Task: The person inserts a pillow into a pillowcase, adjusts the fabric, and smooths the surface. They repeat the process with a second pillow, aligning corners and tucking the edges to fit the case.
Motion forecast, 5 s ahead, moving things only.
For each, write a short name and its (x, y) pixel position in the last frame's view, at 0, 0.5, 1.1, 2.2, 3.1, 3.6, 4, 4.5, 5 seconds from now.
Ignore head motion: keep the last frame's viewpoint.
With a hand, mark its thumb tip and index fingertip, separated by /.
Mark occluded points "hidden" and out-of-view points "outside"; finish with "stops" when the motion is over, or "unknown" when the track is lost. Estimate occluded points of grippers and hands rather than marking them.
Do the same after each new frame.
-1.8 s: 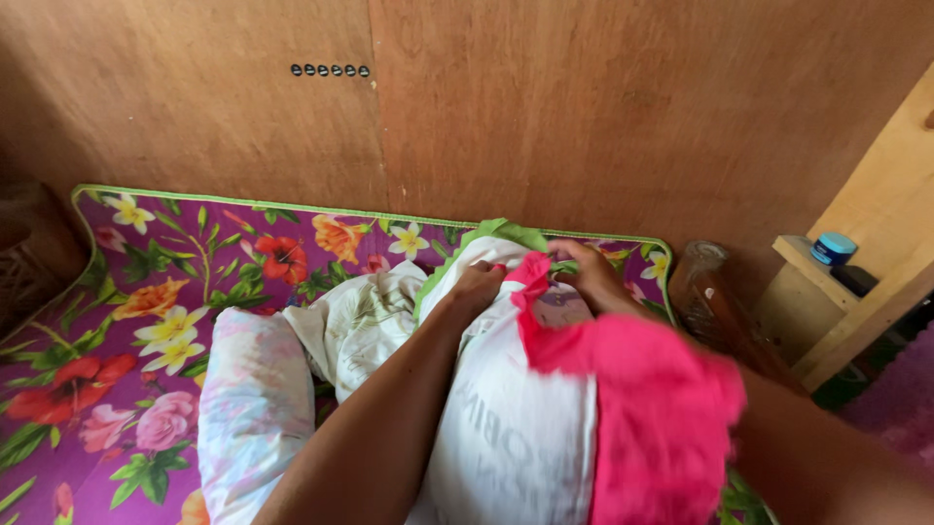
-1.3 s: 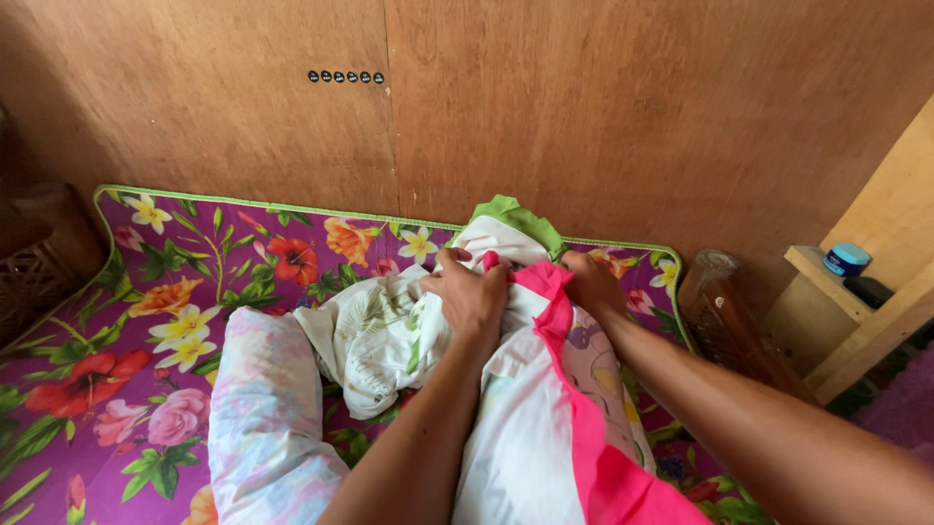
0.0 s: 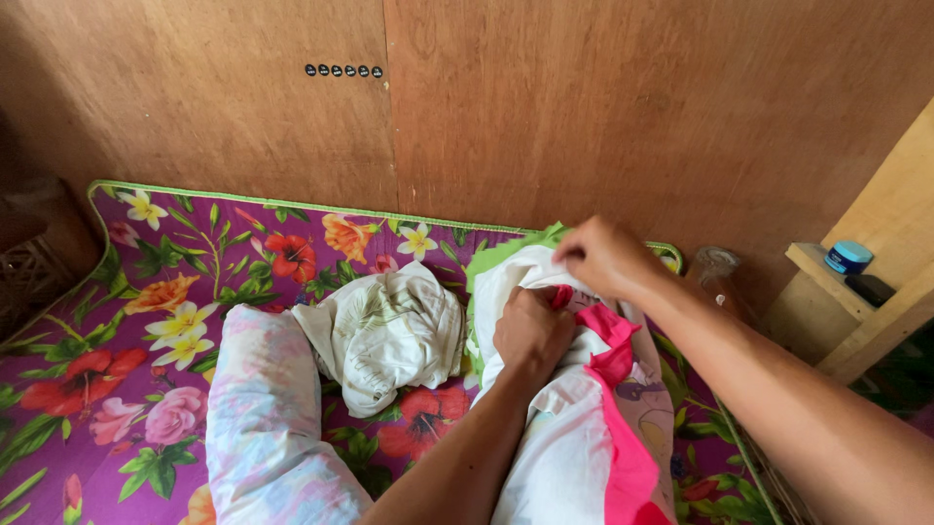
pillow with pink ruffle: (591, 423) (599, 424) (597, 444) (598, 522) (570, 483) (570, 469) (576, 463) (575, 454) (582, 467)
leaf-print pillowcase with green ruffle: (518, 270) (545, 280) (517, 307) hidden (579, 319) (581, 335) (584, 335) (574, 330) (574, 336)
left hand: (565, 303)/(561, 292) (575, 323)/(574, 305) (582, 338)/(560, 325) (613, 450)/(587, 350) (570, 405)/(537, 339) (557, 377)/(543, 332) (545, 381)/(540, 354) (551, 354)/(551, 344) (549, 383)/(558, 379)
right hand: (570, 265)/(561, 258) (589, 291)/(579, 288) (564, 295)/(563, 300) (600, 476)/(593, 479) (606, 383)/(586, 375) (623, 395)/(606, 386) (588, 373)/(583, 366) (569, 357)/(568, 353) (577, 374)/(565, 356)

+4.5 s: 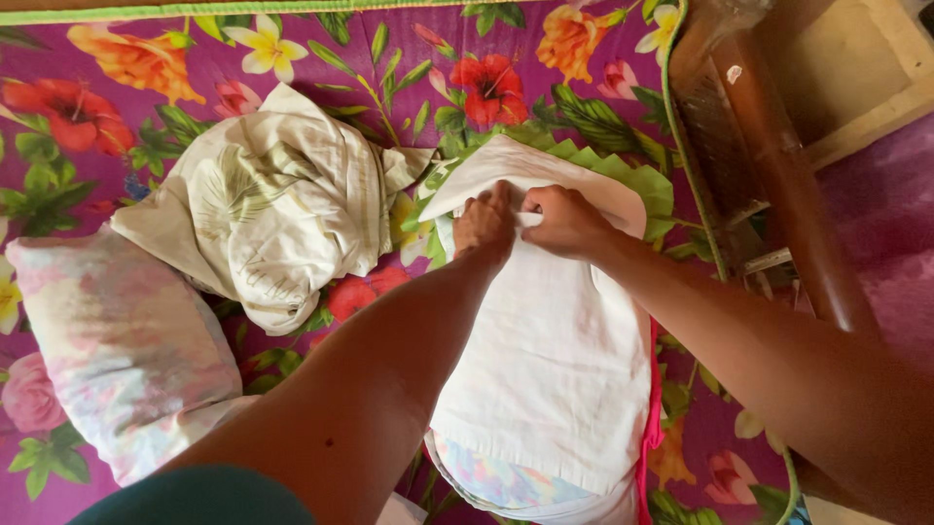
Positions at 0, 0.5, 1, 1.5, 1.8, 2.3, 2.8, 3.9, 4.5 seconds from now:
pillow with pink ruffle: (547, 365) (555, 367) (550, 369) (557, 371) (565, 375) (579, 373) (568, 358) (506, 347) (511, 338)
leaf-print pillowcase with green ruffle: (537, 175) (537, 179) (548, 192) (568, 202) (593, 212) (614, 225) (597, 171) (481, 169) (482, 163)
left hand: (505, 216)/(503, 197) (505, 257)/(516, 246) (475, 270)/(466, 241) (505, 280)/(493, 279) (524, 289)/(508, 286) (544, 288)/(529, 264) (551, 215)/(538, 223) (519, 234)/(508, 207) (505, 228)/(499, 207)
right hand: (533, 232)/(530, 220) (544, 240)/(525, 208) (515, 267)/(510, 239) (517, 261)/(503, 236) (524, 238)/(524, 238) (556, 236)/(546, 216) (513, 202)/(510, 199) (539, 209)/(536, 205) (529, 206)/(524, 196)

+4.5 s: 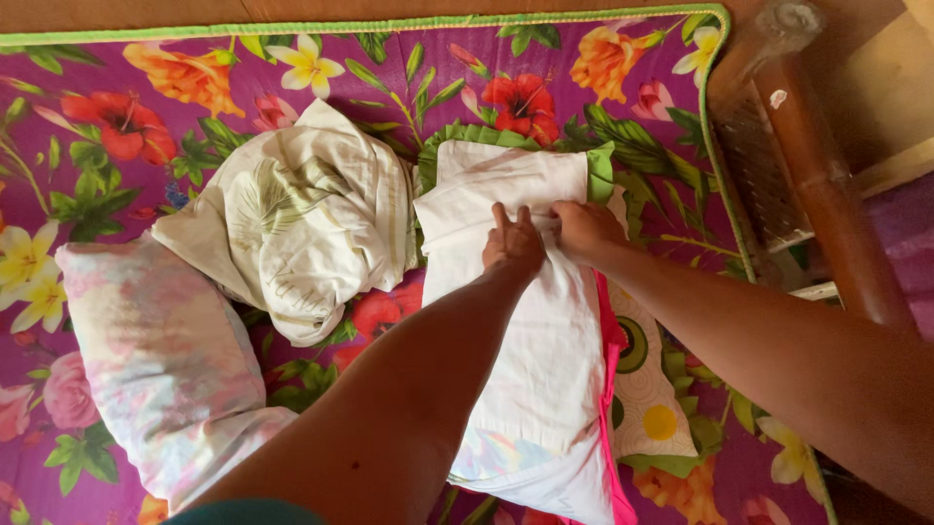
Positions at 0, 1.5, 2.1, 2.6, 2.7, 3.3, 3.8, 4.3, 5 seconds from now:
pillow with pink ruffle: (533, 365) (530, 365) (477, 378) (520, 350) (542, 321) (579, 344) (594, 351) (601, 355) (617, 370)
leaf-print pillowcase with green ruffle: (508, 187) (513, 185) (465, 199) (513, 158) (535, 112) (539, 121) (554, 120) (573, 124) (576, 139)
left hand: (530, 252)/(524, 231) (528, 247)/(524, 250) (538, 308)/(492, 256) (513, 228)/(521, 220) (518, 192)/(531, 188) (555, 229)/(518, 204) (592, 273)/(567, 205) (583, 256)/(557, 208) (570, 177)/(581, 191)
right hand: (554, 232)/(550, 221) (608, 266)/(609, 250) (533, 282)/(516, 266) (569, 207)/(574, 194) (591, 169)/(600, 154) (552, 156)/(541, 153) (589, 121)/(589, 134) (590, 148)/(606, 154) (601, 184)/(592, 204)

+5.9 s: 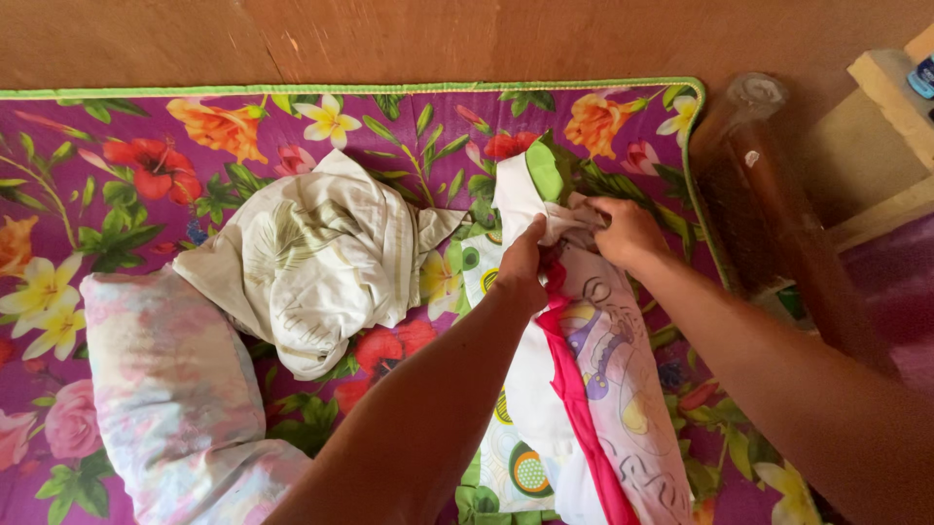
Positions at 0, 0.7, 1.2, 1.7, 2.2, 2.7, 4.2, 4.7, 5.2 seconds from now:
pillow with pink ruffle: (591, 382) (570, 375) (580, 375) (575, 373) (562, 389) (559, 392) (544, 364) (542, 367) (542, 356)
leaf-print pillowcase with green ruffle: (537, 193) (520, 197) (513, 191) (514, 196) (532, 211) (536, 219) (531, 191) (529, 206) (498, 211)
left hand: (541, 218)/(549, 236) (534, 242)/(535, 244) (540, 240)/(542, 223) (523, 246)/(504, 244) (526, 241)/(518, 247) (503, 235)/(512, 229) (515, 238)/(516, 238) (493, 246)/(491, 249) (544, 321)/(526, 289)
right hand: (596, 231)/(587, 200) (574, 221)/(576, 217) (560, 207)/(549, 192) (548, 223)/(563, 227) (570, 252)/(552, 233) (588, 288)/(597, 288) (567, 246)/(574, 250) (558, 301)/(542, 285) (581, 246)/(553, 202)

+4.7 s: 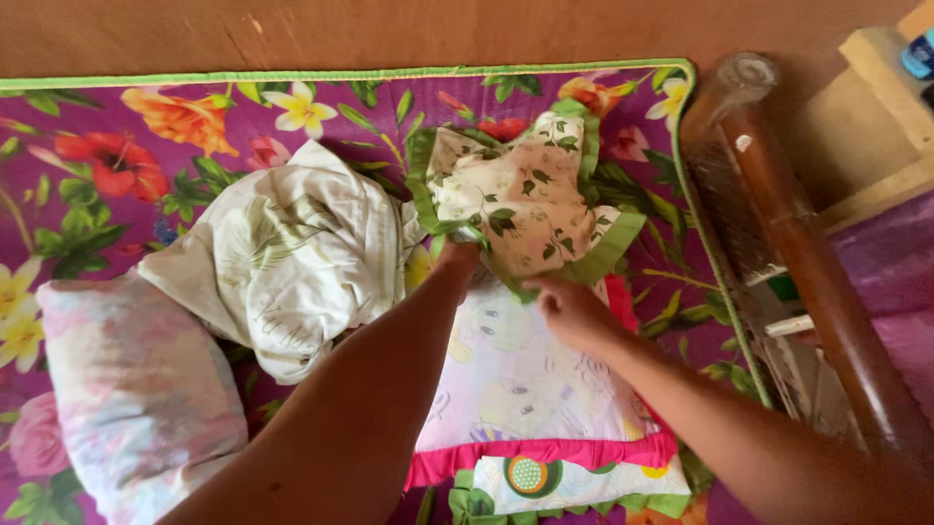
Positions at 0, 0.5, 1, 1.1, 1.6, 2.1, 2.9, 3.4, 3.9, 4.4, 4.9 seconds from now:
pillow with pink ruffle: (533, 372) (533, 361) (520, 376) (509, 375) (458, 372) (476, 362) (503, 391) (550, 397) (545, 407) (539, 424) (528, 431)
leaf-print pillowcase with green ruffle: (518, 201) (486, 206) (515, 210) (532, 223) (524, 238) (523, 223) (572, 212) (572, 194) (568, 203) (557, 210) (565, 229)
left hand: (481, 242)/(479, 244) (535, 325)/(515, 289) (556, 360)/(533, 307) (553, 366)/(536, 315) (530, 377)/(521, 345) (514, 325)/(520, 295) (520, 267)/(524, 259) (515, 304)/(534, 303) (570, 342)/(540, 289) (559, 344)/(549, 309) (542, 350)/(522, 307)
right hand: (548, 306)/(531, 289) (574, 243)/(544, 196) (579, 307)/(575, 303) (574, 344)/(578, 344) (544, 327)/(537, 318) (566, 300)/(563, 270) (573, 252)/(564, 235) (581, 263)/(574, 251) (584, 278)/(569, 246) (573, 222)/(577, 222) (556, 287)/(558, 296)

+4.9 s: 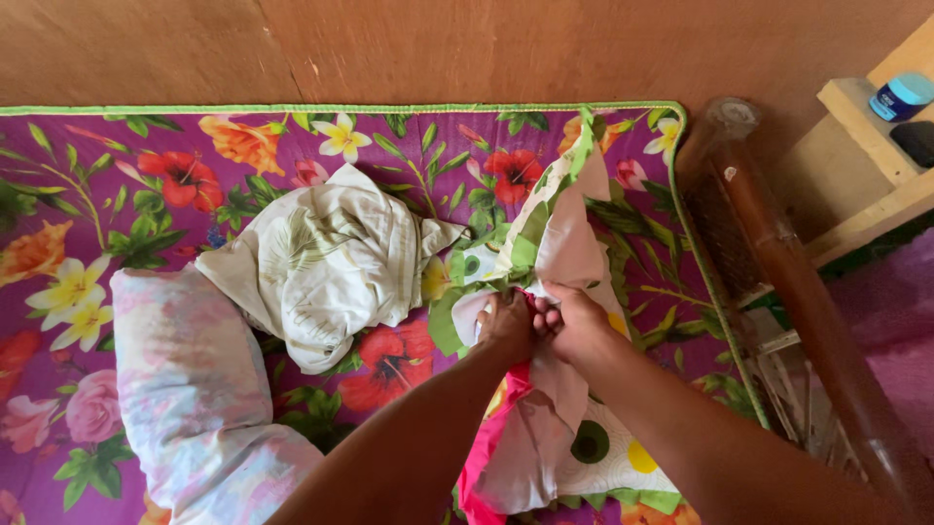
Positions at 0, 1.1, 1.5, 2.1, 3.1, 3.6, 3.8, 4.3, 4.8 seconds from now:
pillow with pink ruffle: (522, 408) (505, 407) (521, 401) (530, 406) (538, 402) stops
left hand: (536, 338)/(520, 303) (530, 324)/(529, 314) (514, 283)/(519, 291) (531, 287)/(537, 291) (518, 274)/(525, 284) (522, 280)/(530, 276) (527, 271)/(525, 281) (538, 276)/(532, 280) (523, 268)/(524, 286)
right hand: (548, 281)/(549, 290) (540, 289)/(528, 274) (544, 285)/(536, 270) (557, 257)/(551, 252) (548, 258)/(548, 254) (548, 251)/(546, 251) (544, 250)/(543, 244) (550, 267)/(544, 253) (548, 256)/(554, 259)

